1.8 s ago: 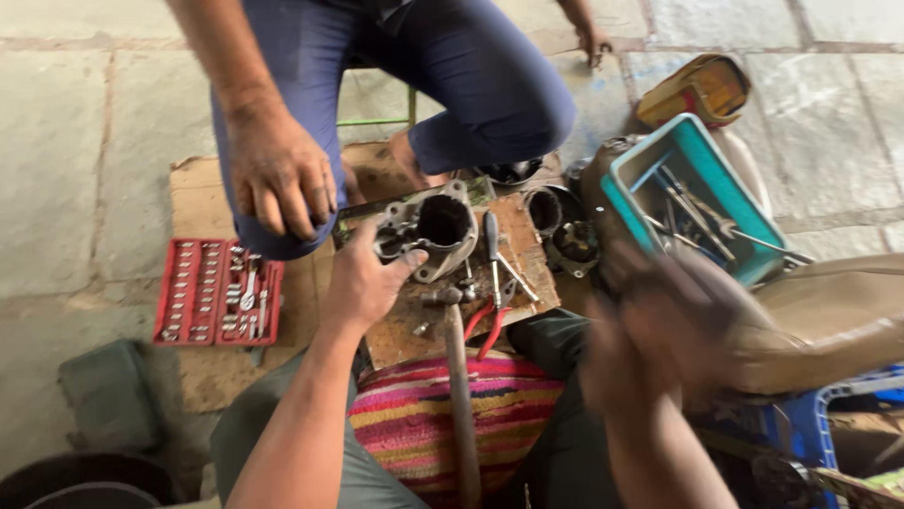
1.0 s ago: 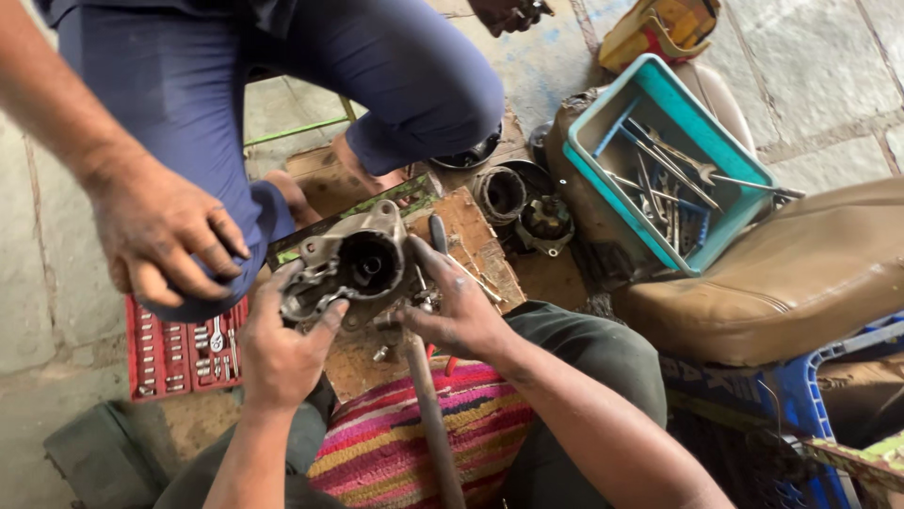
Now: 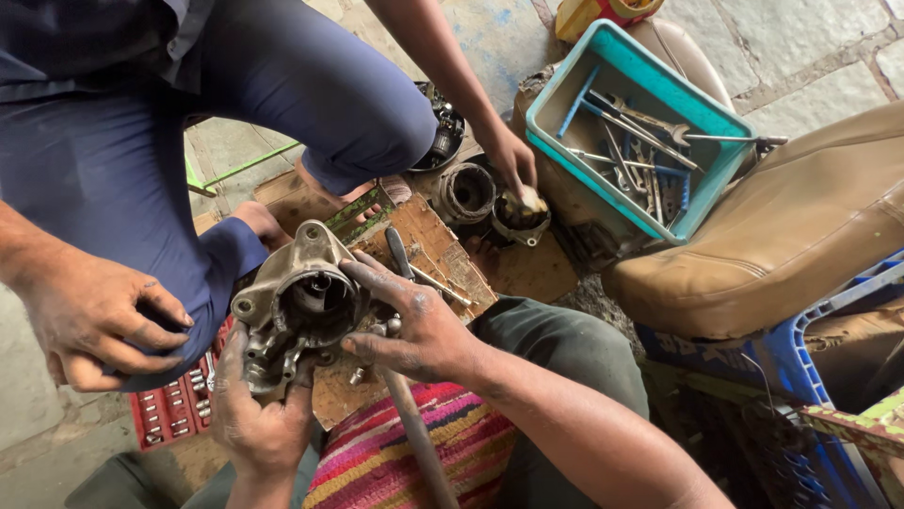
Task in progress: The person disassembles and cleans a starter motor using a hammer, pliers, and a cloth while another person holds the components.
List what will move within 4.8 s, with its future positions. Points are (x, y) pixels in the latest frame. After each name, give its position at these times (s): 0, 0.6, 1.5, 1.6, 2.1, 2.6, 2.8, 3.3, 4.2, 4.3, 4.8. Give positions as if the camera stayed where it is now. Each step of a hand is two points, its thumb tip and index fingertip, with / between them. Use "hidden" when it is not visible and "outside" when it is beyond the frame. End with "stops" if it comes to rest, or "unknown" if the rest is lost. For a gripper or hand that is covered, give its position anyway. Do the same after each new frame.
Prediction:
cast metal starter motor housing: (299, 308) (307, 307) (537, 159) (538, 132) (493, 107) hidden hidden hidden hidden hidden hidden
wooden-handled ball-peen hammer: (412, 424) (412, 424) (412, 424) (412, 424) (412, 424) (412, 424) (412, 424) (412, 424) (464, 389) (461, 380) (465, 364)
starter pinion gear and shaft assembly: hidden hidden hidden hidden hidden (37, 183) (37, 183) (37, 183) (227, 325) (238, 328) (277, 364)
left hand: (312, 357)/(237, 335) (322, 361)/(244, 340) (258, 367)/(226, 340) (251, 372)/(222, 345) (257, 346)/(231, 326) (273, 354)/(254, 340) (265, 359)/(248, 342) (267, 340)/(254, 326) (227, 338)/(222, 326) (240, 340)/(234, 327) (276, 364)/(267, 351)
right hand: (347, 349)/(347, 258) (348, 334)/(351, 264) (585, 157)/(585, 141) (574, 132)/(576, 121) (500, 106)/(512, 101) (435, 145)/(443, 140) (450, 133)/(460, 127) (414, 322)/(406, 292) (400, 375)/(410, 380) (403, 370)/(409, 372) (409, 348)/(415, 353)

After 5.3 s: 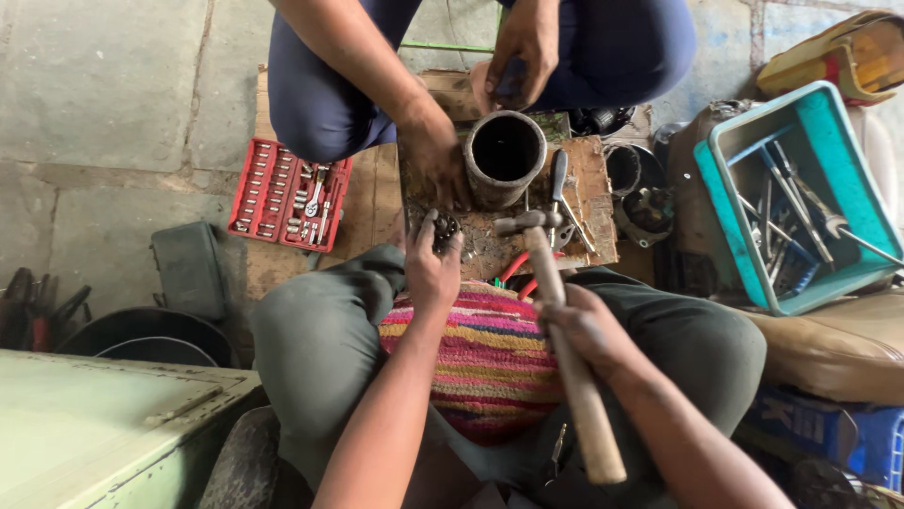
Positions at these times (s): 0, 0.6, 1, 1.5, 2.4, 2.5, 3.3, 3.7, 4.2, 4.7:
wooden-handled ball-peen hammer: (564, 336) (527, 342) (515, 337) (514, 295) (512, 298) (512, 296) (505, 311) stops
starter pinion gear and shaft assembly: (444, 230) (428, 241) (432, 236) (438, 227) stops
left hand: (455, 234)/(431, 210) (442, 237)/(424, 228) (450, 232)/(430, 221) (457, 231)/(437, 217) (457, 236)/(423, 229) (457, 237)/(415, 225) (461, 237)/(426, 217) (460, 237)/(425, 216) (450, 238)/(412, 227) (455, 241)/(407, 216)
right hand: (537, 304)/(541, 305) (511, 329)/(520, 314) (510, 336)/(518, 318) (497, 300)/(513, 245) (496, 294)/(518, 245) (494, 294)/(517, 243) (487, 304)/(501, 252) (489, 302)/(505, 250) (492, 294)/(509, 244) (484, 299)/(503, 247)

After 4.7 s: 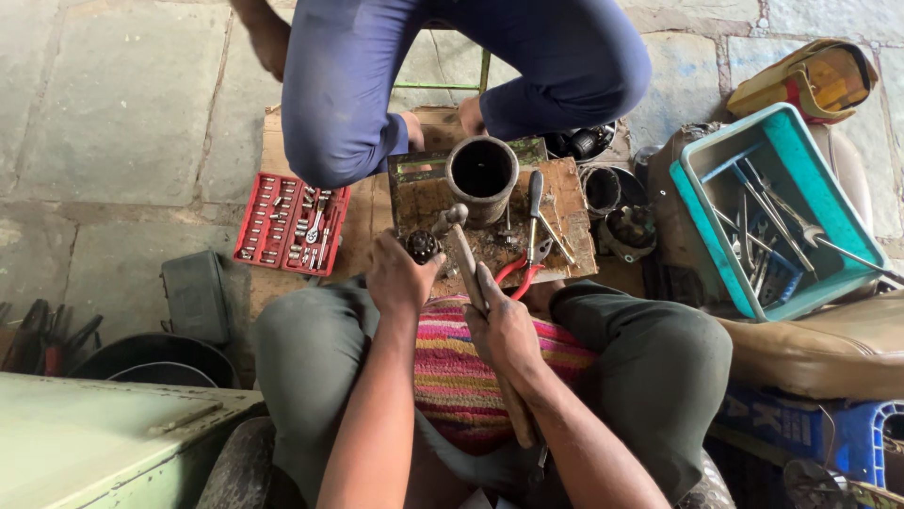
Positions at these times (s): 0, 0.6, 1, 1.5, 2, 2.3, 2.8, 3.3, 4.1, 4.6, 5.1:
wooden-handled ball-peen hammer: (489, 322) (489, 312) (481, 315) (500, 319) (487, 328) (488, 317) (487, 318) (487, 317) (497, 305) (495, 314) (489, 315)
left hand: (441, 259)/(396, 236) (439, 257)/(408, 238) (440, 255)/(407, 240) (425, 248)/(411, 238) (439, 259)/(406, 235) (441, 259)/(406, 234) (451, 259)/(407, 258) (439, 256)/(410, 233) (438, 259)/(400, 230) (448, 258)/(412, 238) (448, 256)/(414, 243)
right hand: (469, 311)/(485, 262) (472, 306)/(491, 257) (466, 308)/(483, 259) (482, 304)/(501, 258) (467, 312)/(482, 264) (473, 305)/(490, 260) (471, 303)/(489, 257) (471, 304)/(488, 258) (481, 291)/(502, 248) (477, 305)/(495, 261) (474, 309)/(498, 266)

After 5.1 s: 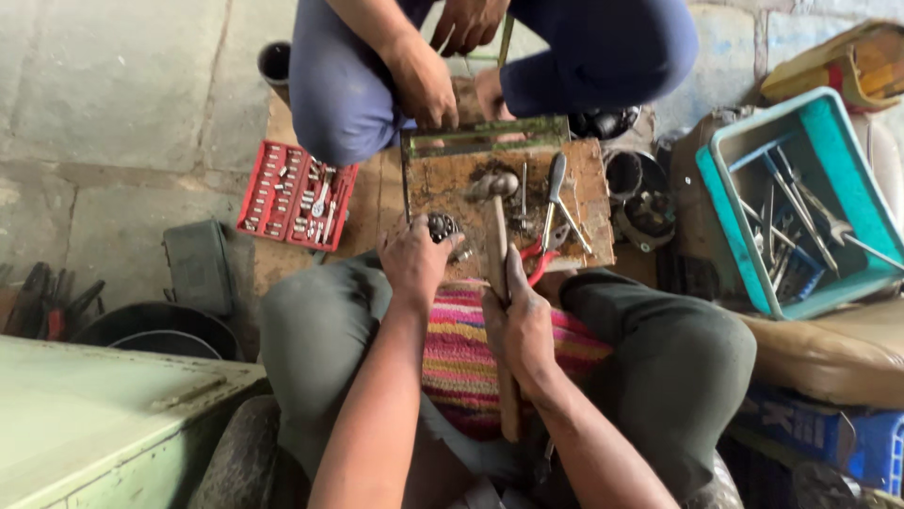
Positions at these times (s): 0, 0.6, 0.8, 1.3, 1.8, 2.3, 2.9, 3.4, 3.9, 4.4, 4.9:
wooden-handled ball-peen hammer: (503, 301) (507, 313) (507, 312) (491, 331) (490, 316) (500, 318) (491, 325) (487, 332) (489, 333) (494, 333) (507, 305)
left hand: (461, 237)/(426, 222) (457, 241)/(420, 222) (457, 240)/(416, 208) (462, 240)/(425, 229) (463, 240)/(425, 230) (454, 236)/(415, 212) (440, 230)/(428, 214) (443, 230)/(433, 216) (443, 234)/(442, 215) (438, 236)/(445, 222) (414, 210)/(414, 198)
right hand: (487, 294)/(514, 250) (485, 294)/(506, 251) (483, 299)/(506, 253) (475, 318)/(507, 273) (476, 314)/(505, 270) (486, 308)/(519, 266) (479, 309)/(509, 269) (475, 315)/(505, 274) (479, 316)/(510, 277) (484, 314)/(515, 274) (490, 312)/(502, 269)

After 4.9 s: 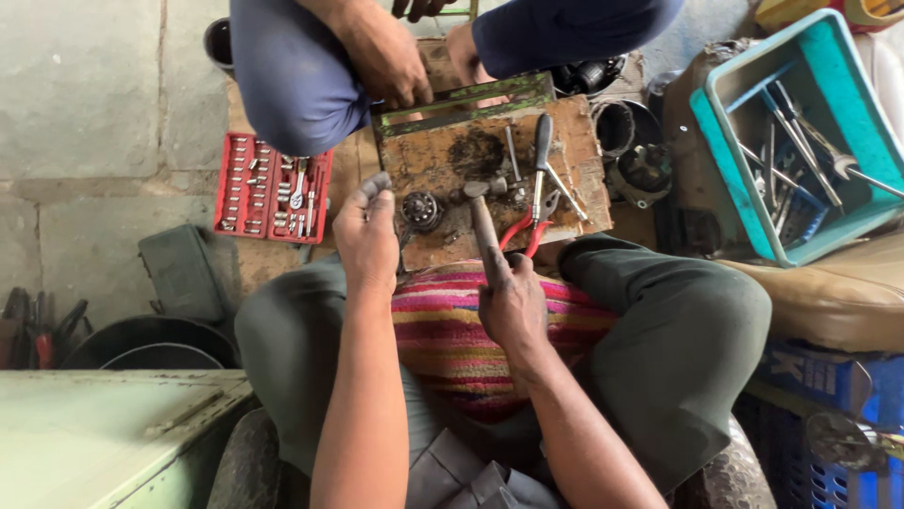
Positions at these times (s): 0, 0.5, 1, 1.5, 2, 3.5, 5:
starter pinion gear and shaft assembly: (420, 211) (420, 211) (420, 211) (420, 211) (420, 211) (418, 213) (456, 250)
left hand: (389, 192)/(388, 179) (395, 197)/(385, 190) (395, 216)/(374, 202) (364, 221)/(348, 210) (376, 227)/(346, 209) (434, 224)/(406, 206) (408, 248)/(440, 224)
right hand: (483, 290)/(492, 243) (594, 247)/(609, 217) (787, 269)/(786, 254) (528, 277)/(528, 279) (495, 272)/(493, 272) (423, 222)/(413, 189) (496, 262)/(469, 218)

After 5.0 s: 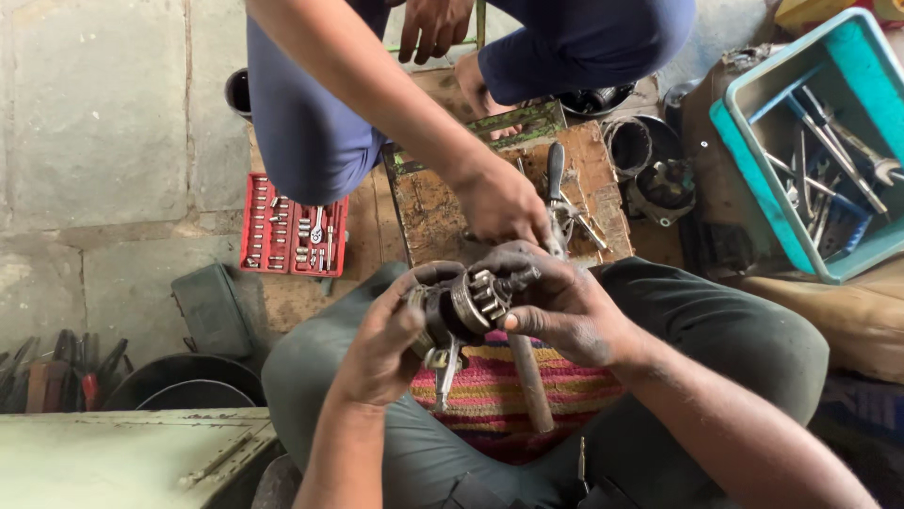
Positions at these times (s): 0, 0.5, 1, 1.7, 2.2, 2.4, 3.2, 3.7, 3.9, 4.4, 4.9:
starter pinion gear and shaft assembly: (466, 304) (478, 318) (495, 321) (491, 337) (487, 320) (482, 317) (484, 318) (428, 287) (424, 280) (428, 277) (432, 281)
left hand: (415, 314)/(451, 271) (447, 319)/(474, 285) (515, 370)/(493, 284) (526, 373)/(496, 297) (515, 330)/(478, 279) (522, 350)/(471, 279) (512, 337)/(475, 284) (465, 299)/(442, 284) (460, 293)/(441, 286) (460, 287)/(438, 270) (462, 294)/(442, 276)
right hand: (505, 319)/(478, 269) (514, 355)/(501, 281) (497, 356)/(509, 291) (505, 371)/(492, 297) (481, 357)/(502, 292) (488, 362)/(496, 277) (494, 353)/(483, 283) (507, 240)/(520, 210) (503, 207)/(513, 186) (491, 214)/(503, 174) (472, 213)/(482, 178)

